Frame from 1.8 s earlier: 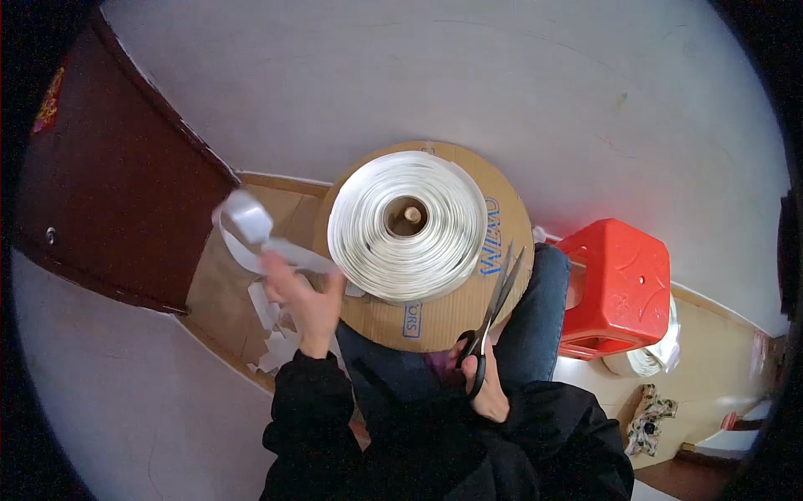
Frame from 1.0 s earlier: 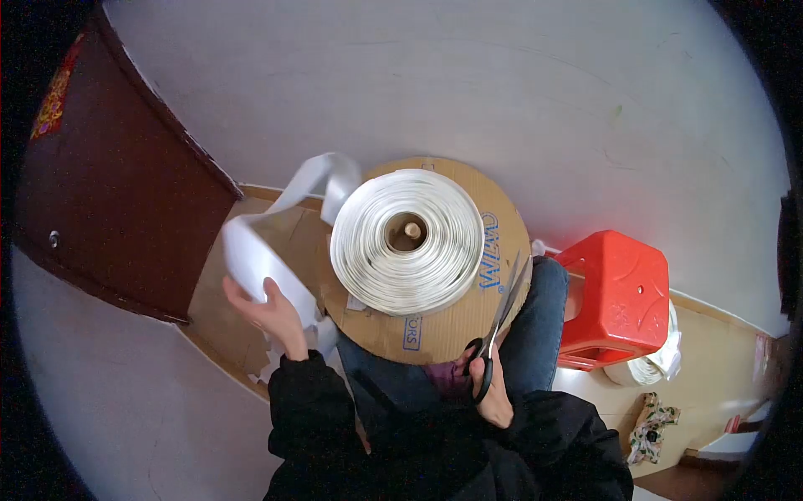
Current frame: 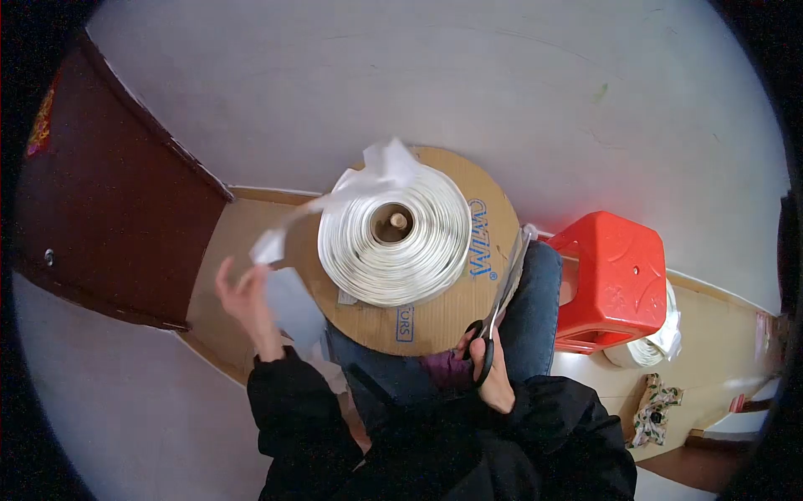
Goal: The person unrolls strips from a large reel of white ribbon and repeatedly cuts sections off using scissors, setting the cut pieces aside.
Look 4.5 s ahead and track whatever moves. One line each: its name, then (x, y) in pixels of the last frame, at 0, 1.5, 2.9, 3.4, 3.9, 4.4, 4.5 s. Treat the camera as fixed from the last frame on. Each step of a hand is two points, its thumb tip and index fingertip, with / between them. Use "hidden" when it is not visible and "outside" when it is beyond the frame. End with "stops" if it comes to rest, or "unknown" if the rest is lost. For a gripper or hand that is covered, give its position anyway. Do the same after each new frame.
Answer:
black-handled scissors: (492, 318) (514, 263) (409, 333) (404, 327) (402, 322) (430, 318) (458, 314)
white ribbon strip: (286, 294) (387, 298) (355, 295) (355, 298) (354, 300) (263, 342) hidden
left hand: (267, 272)/(235, 258) (386, 314)/(398, 308) (357, 283)/(358, 290) (355, 285)/(358, 289) (356, 289)/(357, 293) (377, 268)/(353, 231) (451, 265)/(444, 221)
right hand: (477, 338)/(466, 340) (452, 291)/(470, 262) (406, 350)/(414, 364) (403, 347)/(414, 360) (401, 341)/(411, 357) (415, 354)/(419, 347) (435, 350)/(435, 335)

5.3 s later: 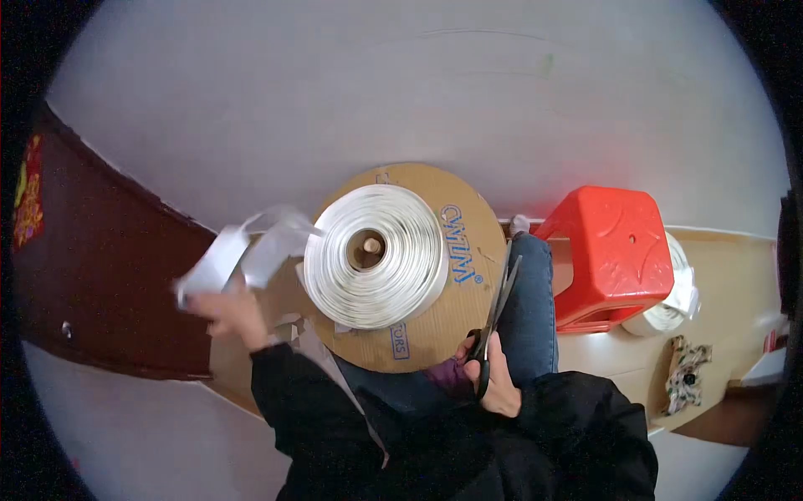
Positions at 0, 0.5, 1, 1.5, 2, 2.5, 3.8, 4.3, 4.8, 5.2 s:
black-handled scissors: (488, 328) (492, 327) (481, 326) (471, 333) (423, 348) (415, 340) (411, 336) (493, 323) (467, 321) (469, 325)
white ribbon strip: (216, 266) (343, 359) (223, 328) (411, 316) (360, 320) (360, 321) (312, 328) hidden hidden hidden
white ribbon strip: hidden hidden hidden hidden hidden hidden hidden hidden (252, 312) (357, 364)
left hand: (234, 273)/(192, 288) (424, 338)/(418, 330) (235, 319)/(206, 329) (388, 339)/(383, 331) (352, 317)/(355, 316) (353, 318)/(356, 317) (318, 324)/(314, 323) (454, 245)/(438, 216) (281, 326)/(257, 323) (428, 330)/(419, 327)
right hand: (463, 363)/(469, 342) (466, 358)/(469, 340) (457, 355)/(460, 345) (453, 363)/(453, 358) (426, 373)/(431, 381) (415, 363)/(423, 367) (415, 365)/(425, 364) (470, 358)/(464, 335) (450, 359)/(449, 344) (455, 353)/(451, 346)

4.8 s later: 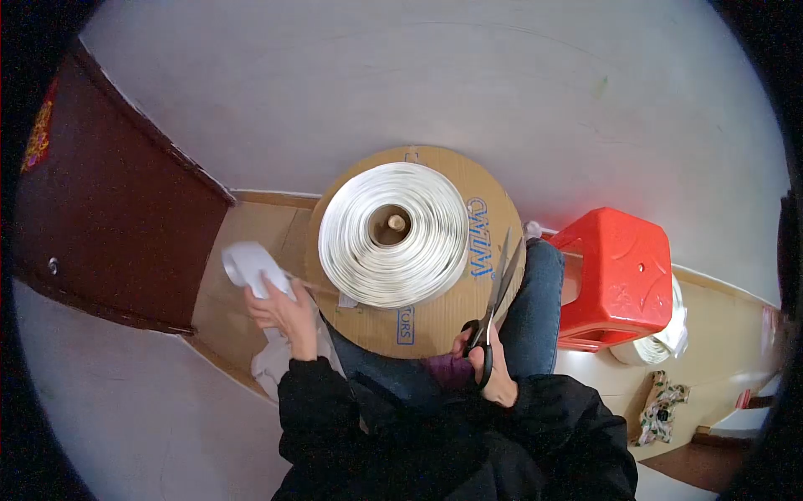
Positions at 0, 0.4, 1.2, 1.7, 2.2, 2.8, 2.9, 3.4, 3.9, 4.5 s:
black-handled scissors: (489, 316) (494, 319) (494, 315) (482, 320) (455, 323) (508, 242) (461, 317) (426, 369) (407, 349) (400, 342)
white ribbon strip: (257, 271) (358, 343) (409, 306) (242, 275) (386, 356) (352, 312) (355, 310) (353, 311) stops
left hand: (285, 290)/(260, 283) (441, 319)/(431, 314) (383, 321)/(373, 304) (311, 289)/(271, 249) (376, 378)/(368, 379) (356, 303)/(356, 305) (364, 297)/(366, 298) (362, 294)/(365, 296) (366, 298)/(368, 299) (367, 303)/(370, 302)
right hand: (470, 351)/(465, 336) (478, 346)/(468, 338) (480, 340)/(469, 335) (461, 347)/(460, 341) (421, 357)/(436, 342) (486, 266)/(492, 264) (451, 338)/(452, 343) (423, 389)/(432, 399) (402, 366)/(413, 379) (397, 360)/(412, 375)

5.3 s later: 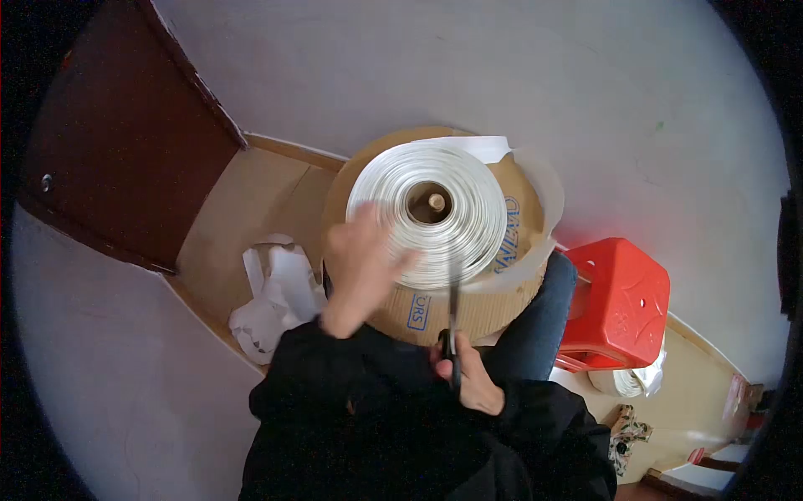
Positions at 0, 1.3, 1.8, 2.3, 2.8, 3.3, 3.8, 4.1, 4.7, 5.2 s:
black-handled scissors: (453, 321) (538, 336) (538, 334) (534, 329) (535, 326) (508, 321) (514, 322) (507, 321) (445, 342) (441, 342)
white ribbon strip: hidden (311, 240) (290, 189) (346, 251) (402, 298) (306, 276) (330, 296) (323, 299) (391, 273) (388, 265)
left hand: (417, 255)/(389, 214) (388, 278)/(367, 258) (293, 213)/(290, 215) (404, 322)/(385, 292) (380, 312)/(386, 309) (296, 312)/(282, 267) (321, 302)/(317, 286) (313, 308)/(311, 302) (391, 266)/(391, 268) (389, 256)/(391, 258)
right hand: (433, 362)/(434, 350) (505, 368)/(496, 342) (515, 356)/(505, 336) (508, 356)/(498, 335) (513, 349)/(496, 340) (487, 344)/(477, 340) (497, 336)/(484, 337) (488, 341)/(476, 342) (441, 368)/(435, 371) (432, 362)/(433, 369)

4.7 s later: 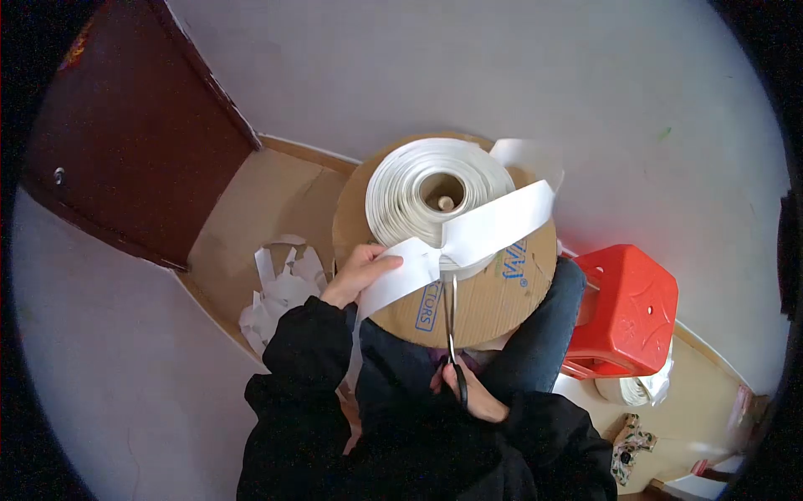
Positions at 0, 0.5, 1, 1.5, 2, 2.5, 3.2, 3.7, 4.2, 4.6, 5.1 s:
black-handled scissors: (450, 343) (446, 343) (438, 322) (434, 318) (431, 311) (458, 313) (513, 311) (514, 310) (509, 310) (520, 311) (519, 308)
white ribbon strip: (399, 273) (397, 266) (399, 274) (396, 273) (394, 279) (288, 276) hidden hidden hidden hidden hidden
white ribbon strip: hidden hidden hidden hidden hidden hidden (281, 212) (382, 281) (303, 218) (345, 219) (359, 275)
left hand: (399, 267)/(399, 269) (398, 257)/(400, 259) (402, 264)/(403, 265) (402, 263)/(403, 264) (402, 267)/(403, 265) (374, 231)/(348, 193) (291, 230)/(274, 240) (474, 281)/(466, 275) (361, 240)/(319, 213) (403, 271)/(375, 237) (437, 299)/(437, 298)
right hand: (445, 369)/(440, 372) (437, 362)/(438, 370) (431, 337)/(435, 346) (429, 335)/(433, 349) (426, 328)/(432, 345) (448, 335)/(449, 337) (501, 325)/(491, 331) (501, 325)/(489, 332) (494, 326)/(484, 335) (504, 322)/(491, 331) (508, 323)/(490, 332)

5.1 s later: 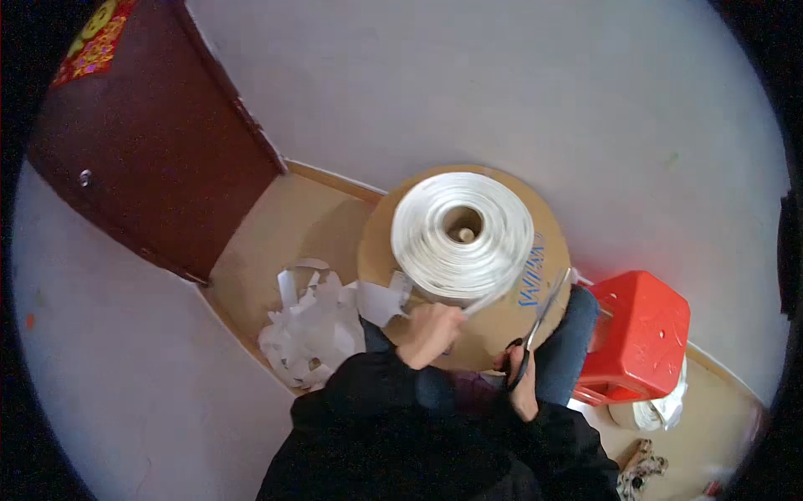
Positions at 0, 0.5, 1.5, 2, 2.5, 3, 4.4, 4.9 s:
black-handled scissors: (532, 333) (522, 335) (495, 365) (480, 355) (478, 350) (478, 340) (535, 333) (526, 332)
white ribbon strip: (383, 301) (337, 295) (435, 306) (438, 312) (436, 312) (434, 312) hidden hidden
white ribbon strip: hidden hidden hidden hidden hidden hidden (333, 210) (421, 321)
left hand: (456, 325)/(455, 324) (323, 315)/(318, 287) (418, 297)/(417, 299) (422, 305)/(422, 308) unknown
right hand: (522, 347)/(505, 356) (512, 345)/(499, 356) (490, 380)/(482, 386) (476, 371)/(469, 382) (474, 371)/(471, 381) (474, 358)/(472, 372) (526, 344)/(512, 352) (515, 342)/(503, 353)

